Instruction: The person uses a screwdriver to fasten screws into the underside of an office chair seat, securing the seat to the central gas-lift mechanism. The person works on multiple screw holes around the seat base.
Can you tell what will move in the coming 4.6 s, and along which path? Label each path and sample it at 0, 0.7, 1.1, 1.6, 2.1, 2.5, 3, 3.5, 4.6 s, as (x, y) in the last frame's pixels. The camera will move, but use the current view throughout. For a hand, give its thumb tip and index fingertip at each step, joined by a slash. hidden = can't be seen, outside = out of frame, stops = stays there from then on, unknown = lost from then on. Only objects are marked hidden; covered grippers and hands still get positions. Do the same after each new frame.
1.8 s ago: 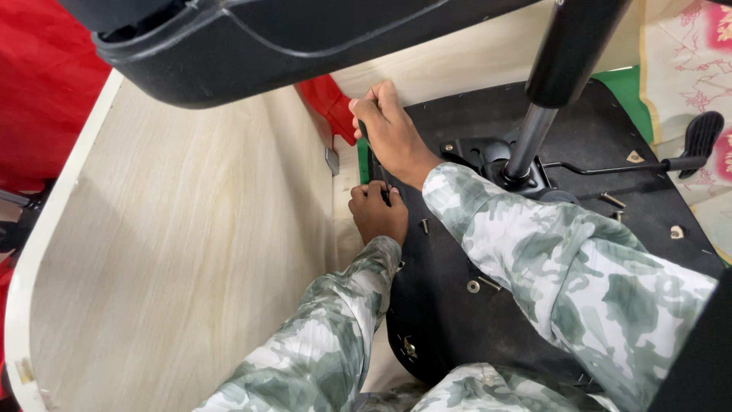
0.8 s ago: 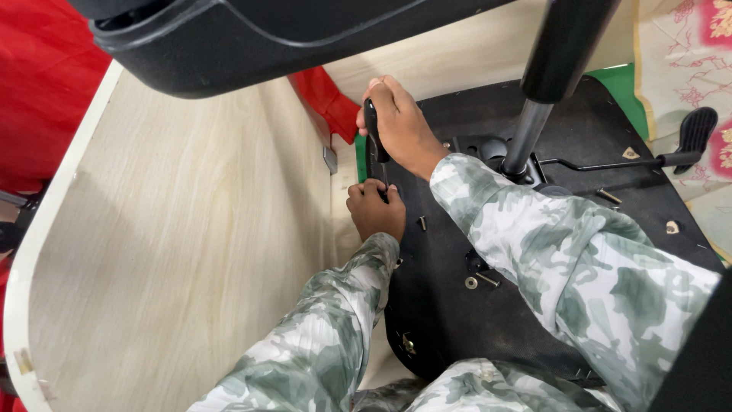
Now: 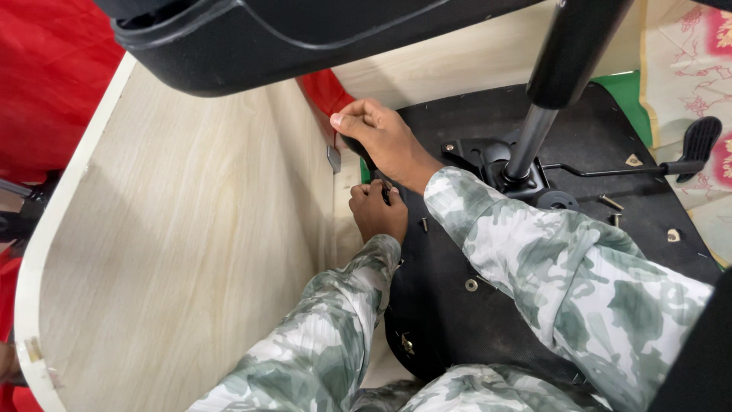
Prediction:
black-handled screwdriver: (361, 152) (366, 153) (365, 136) (367, 149) (368, 143) (365, 140) (369, 141) (360, 153) (373, 145)
right hand: (338, 115)/(338, 126) (349, 105)/(353, 122) (340, 116)/(356, 120) (348, 107)/(351, 122) (362, 99)/(355, 118) (360, 99)/(349, 116) (355, 104)/(365, 109) (338, 119)/(341, 119) (371, 103)/(360, 121)

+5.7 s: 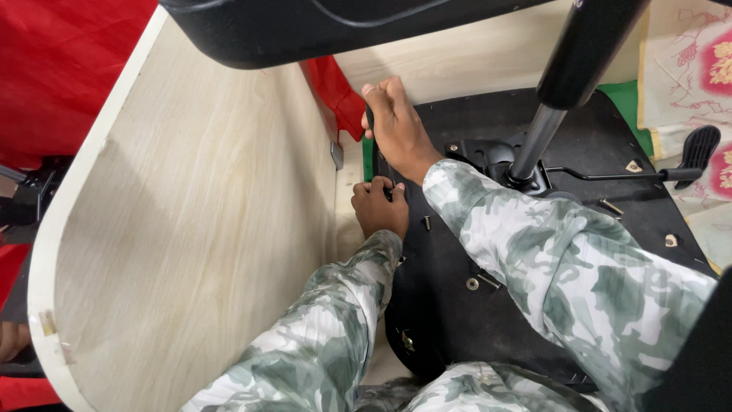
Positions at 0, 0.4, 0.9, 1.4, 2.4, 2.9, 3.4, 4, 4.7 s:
black-handled screwdriver: (372, 128) (385, 136) (387, 139) (386, 134) (379, 133) (382, 140) (385, 139) (374, 141) (384, 141)
right hand: (368, 87)/(372, 105) (384, 92)/(384, 105) (383, 91)/(375, 111) (392, 90)/(378, 118) (377, 86)/(366, 114) (376, 92)/(382, 108) (373, 95)/(362, 102) (366, 100)/(359, 113) (373, 93)/(371, 111)

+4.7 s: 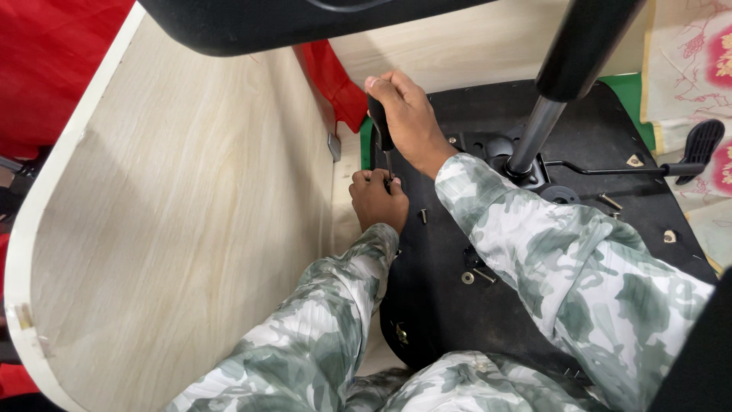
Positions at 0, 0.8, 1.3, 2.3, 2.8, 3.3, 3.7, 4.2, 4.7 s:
right hand: (372, 80)/(370, 100) (365, 89)/(358, 95) (375, 93)/(359, 109) (384, 67)/(366, 96) (378, 84)/(382, 100) (370, 82)/(367, 99) (374, 74)/(359, 99) (363, 92)/(363, 105) (369, 83)/(362, 103)

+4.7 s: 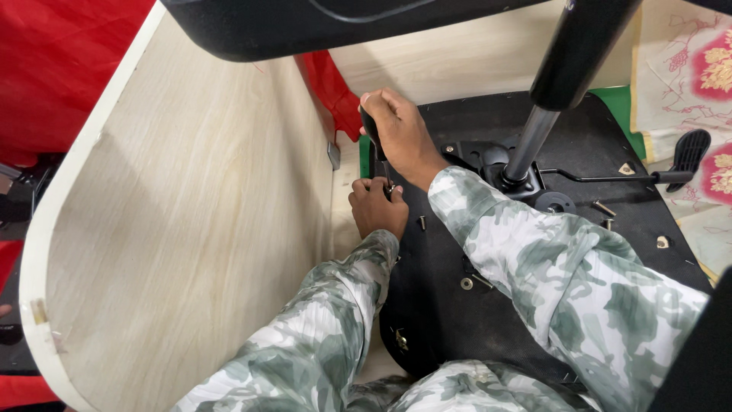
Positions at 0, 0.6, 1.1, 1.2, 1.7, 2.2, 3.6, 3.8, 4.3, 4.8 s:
right hand: (368, 96)/(360, 114) (374, 84)/(363, 109) (366, 95)/(370, 109) (363, 95)/(362, 112) (378, 88)/(362, 112) (369, 89)/(374, 102) (370, 91)/(360, 114) (361, 98)/(365, 116) (374, 96)/(373, 106) (371, 100)/(360, 118)

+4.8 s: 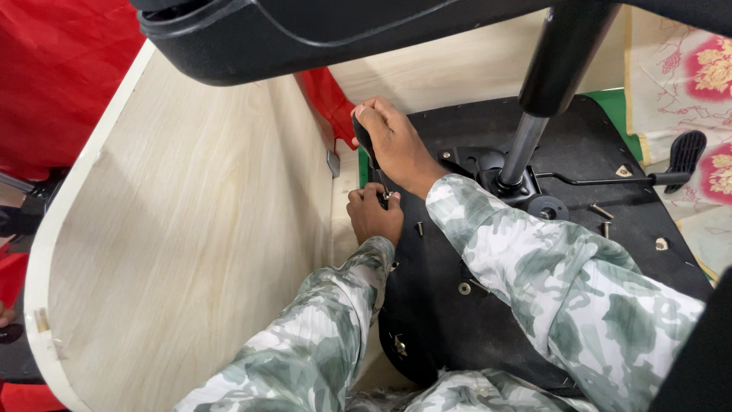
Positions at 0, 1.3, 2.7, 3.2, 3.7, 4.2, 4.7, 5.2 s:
black-handled screwdriver: (367, 144) (374, 150) (375, 147) (386, 143) (392, 140) (378, 146) (377, 144) (371, 142)
right hand: (364, 110)/(354, 127) (364, 112)/(356, 118) (365, 105)/(362, 120) (387, 92)/(371, 115) (398, 84)/(392, 98) (373, 105)/(364, 113) (370, 104)/(362, 123) (369, 103)/(361, 126)

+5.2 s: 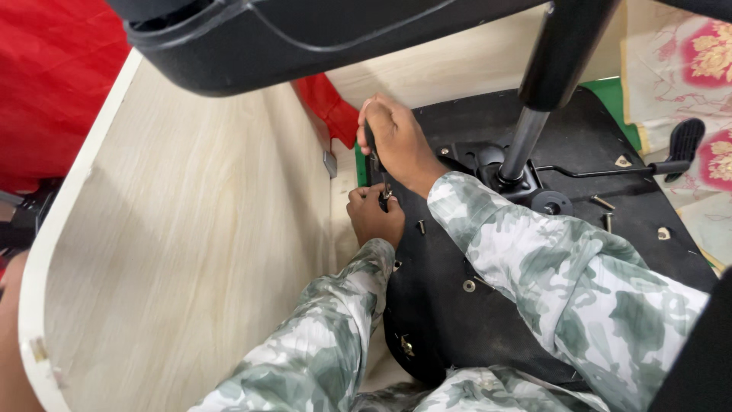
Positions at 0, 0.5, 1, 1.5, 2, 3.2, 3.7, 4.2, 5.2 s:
right hand: (368, 103)/(359, 126) (352, 124)/(360, 132) (366, 108)/(360, 126) (368, 99)/(362, 126) (359, 117)/(362, 133) (384, 88)/(372, 108) (354, 107)/(360, 125) (370, 91)/(365, 114) (361, 110)/(366, 118)

